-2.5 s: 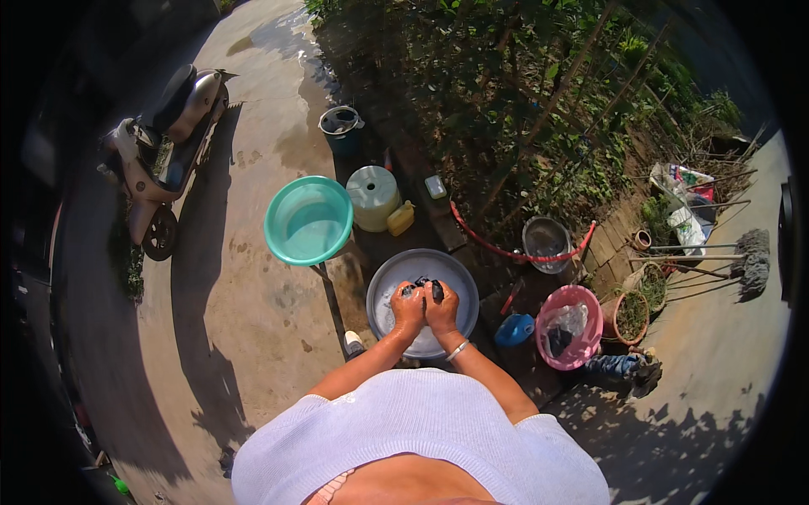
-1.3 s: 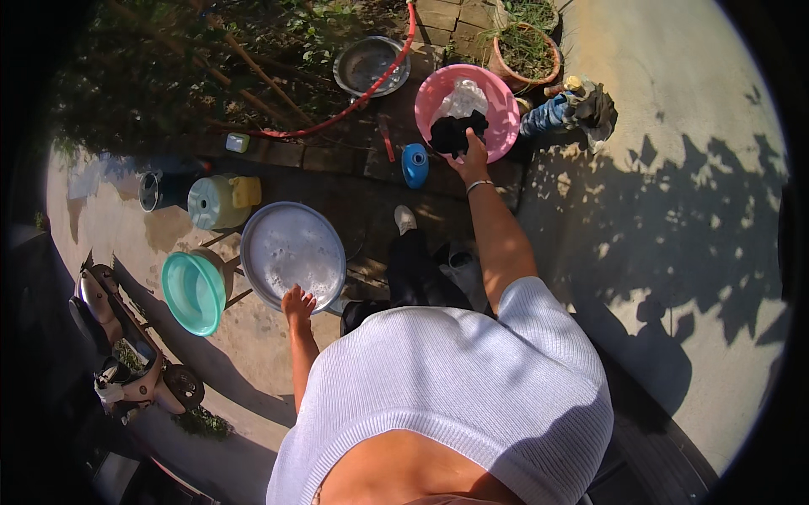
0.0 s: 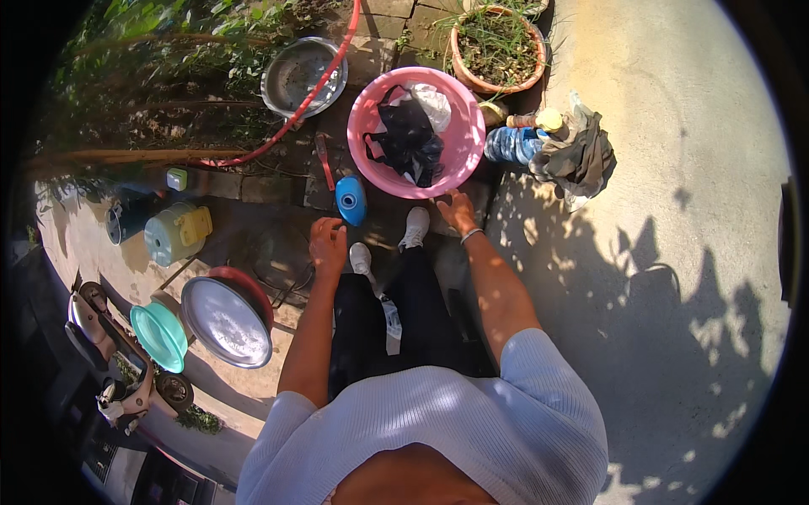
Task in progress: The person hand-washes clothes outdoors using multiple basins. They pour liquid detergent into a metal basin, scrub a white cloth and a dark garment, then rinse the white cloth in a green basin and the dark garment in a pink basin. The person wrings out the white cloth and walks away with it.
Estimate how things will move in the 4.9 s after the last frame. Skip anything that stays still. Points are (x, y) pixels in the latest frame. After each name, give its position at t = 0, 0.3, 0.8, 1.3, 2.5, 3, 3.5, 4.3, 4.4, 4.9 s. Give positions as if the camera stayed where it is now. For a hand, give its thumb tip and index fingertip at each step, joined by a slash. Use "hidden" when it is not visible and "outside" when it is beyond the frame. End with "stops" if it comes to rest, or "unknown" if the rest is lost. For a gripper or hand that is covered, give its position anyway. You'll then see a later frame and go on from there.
dark garment: (404, 136) (404, 136) (411, 142) (412, 150) (412, 160) stops
white dotted cloth: (432, 106) (432, 106) (432, 106) (423, 115) (406, 126) (412, 128) (406, 130) (410, 125) (407, 127) (412, 136)
left hand: (342, 229)/(338, 221) (407, 173)/(412, 154) (398, 157)/(392, 156) (407, 154)/(403, 148) (396, 121)/(409, 122) (401, 133)/(385, 122) (390, 125)/(402, 126) (399, 143)/(388, 125) (396, 138)/(390, 122) (396, 121)/(397, 123)
right hand: (441, 204)/(448, 193) (426, 170)/(426, 149) (429, 142)/(439, 142) (429, 109)/(429, 109) (401, 127)/(407, 123) (429, 121)/(435, 111) (403, 124)/(408, 124) (413, 127)/(422, 115) (413, 126)/(421, 116) (411, 143)/(413, 136)

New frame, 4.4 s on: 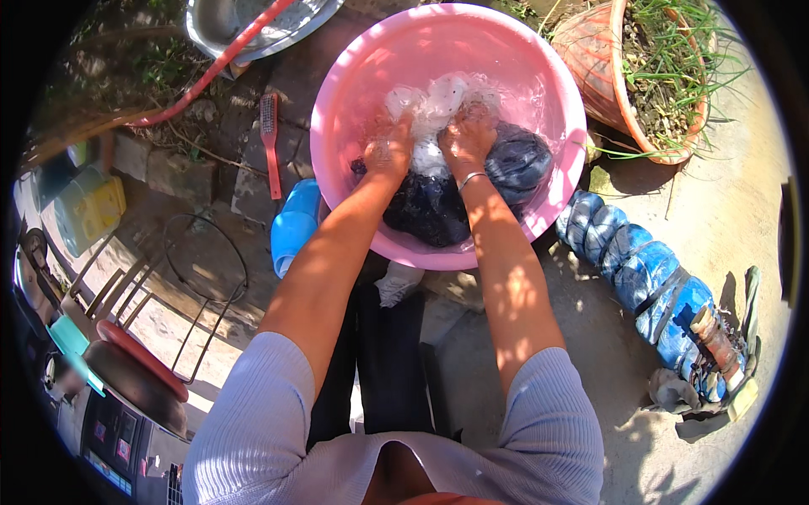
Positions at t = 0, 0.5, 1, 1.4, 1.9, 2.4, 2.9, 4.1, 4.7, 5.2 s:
white dotted cloth: (434, 116) (452, 163) (519, 273) (633, 397) hidden hidden hidden (102, 468) (74, 398) (77, 346)
left hand: (409, 133)/(409, 102) (429, 118)/(425, 115) (472, 253)/(501, 215) (663, 442)/(689, 344) unknown
right hand: (446, 121)/(467, 107) (457, 211)/(467, 190) (592, 294)/(588, 218) (697, 390)/(685, 307) unknown

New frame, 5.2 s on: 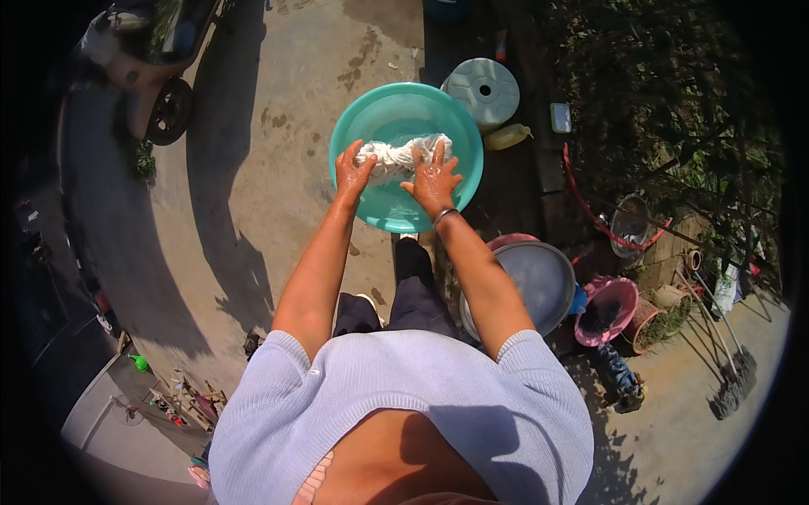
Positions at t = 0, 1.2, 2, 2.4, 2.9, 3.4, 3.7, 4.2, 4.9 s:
white dotted cloth: (402, 155) (395, 158) (390, 153) (392, 151) (405, 156) (397, 160) (390, 174) (401, 189) (369, 179)
left hand: (374, 158)/(362, 143) (391, 161)/(383, 148) (380, 147)/(397, 149) (374, 153)/(388, 155) (388, 177)/(379, 156) (381, 169)/(367, 164) (387, 150)/(402, 151) (370, 155)/(409, 158) (341, 149)/(391, 147)
right hand: (409, 184)/(420, 153) (436, 156)/(444, 151) (392, 177)/(392, 164) (383, 164)/(398, 170) (411, 175)/(415, 147) (408, 165)/(417, 166) (386, 197)/(393, 198) (422, 175)/(425, 155) (355, 203)/(373, 188)

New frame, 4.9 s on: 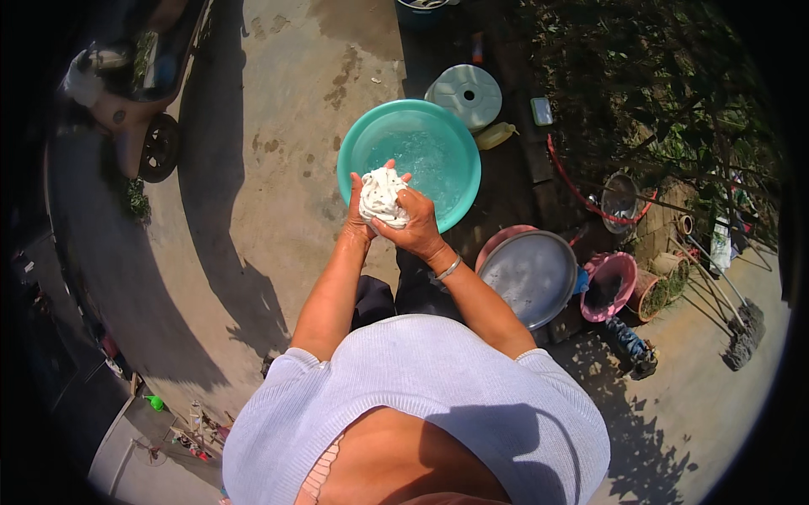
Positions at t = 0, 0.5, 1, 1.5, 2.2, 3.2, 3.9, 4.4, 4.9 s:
white dotted cloth: (384, 197) (404, 189) (443, 216) (445, 210) (472, 247) (487, 29) hidden hidden hidden
left hand: (353, 172)/(397, 165) (386, 163)/(408, 160) (446, 198)/(447, 190) (467, 212)/(465, 181) (489, 225)/(481, 223) outside unknown
right hand: (377, 221)/(391, 205) (391, 211)/(434, 149) (461, 219)/(469, 202) (479, 210)/(469, 187) (501, 257)/(498, 219) (475, 23)/(509, 13) unknown

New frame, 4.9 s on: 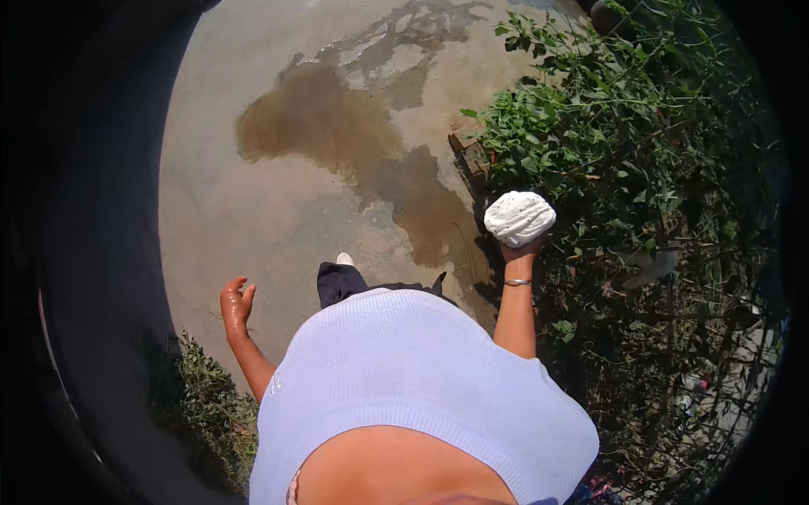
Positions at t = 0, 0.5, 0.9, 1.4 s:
white dotted cloth: (520, 218) (506, 159) (503, 37) outside
left hand: (252, 284)/(243, 276) (292, 100)/(288, 92) (353, 46)/(351, 40) outside
right hand: (550, 219)/(531, 198) (527, 161)/(514, 141) (521, 39)/(510, 32) outside

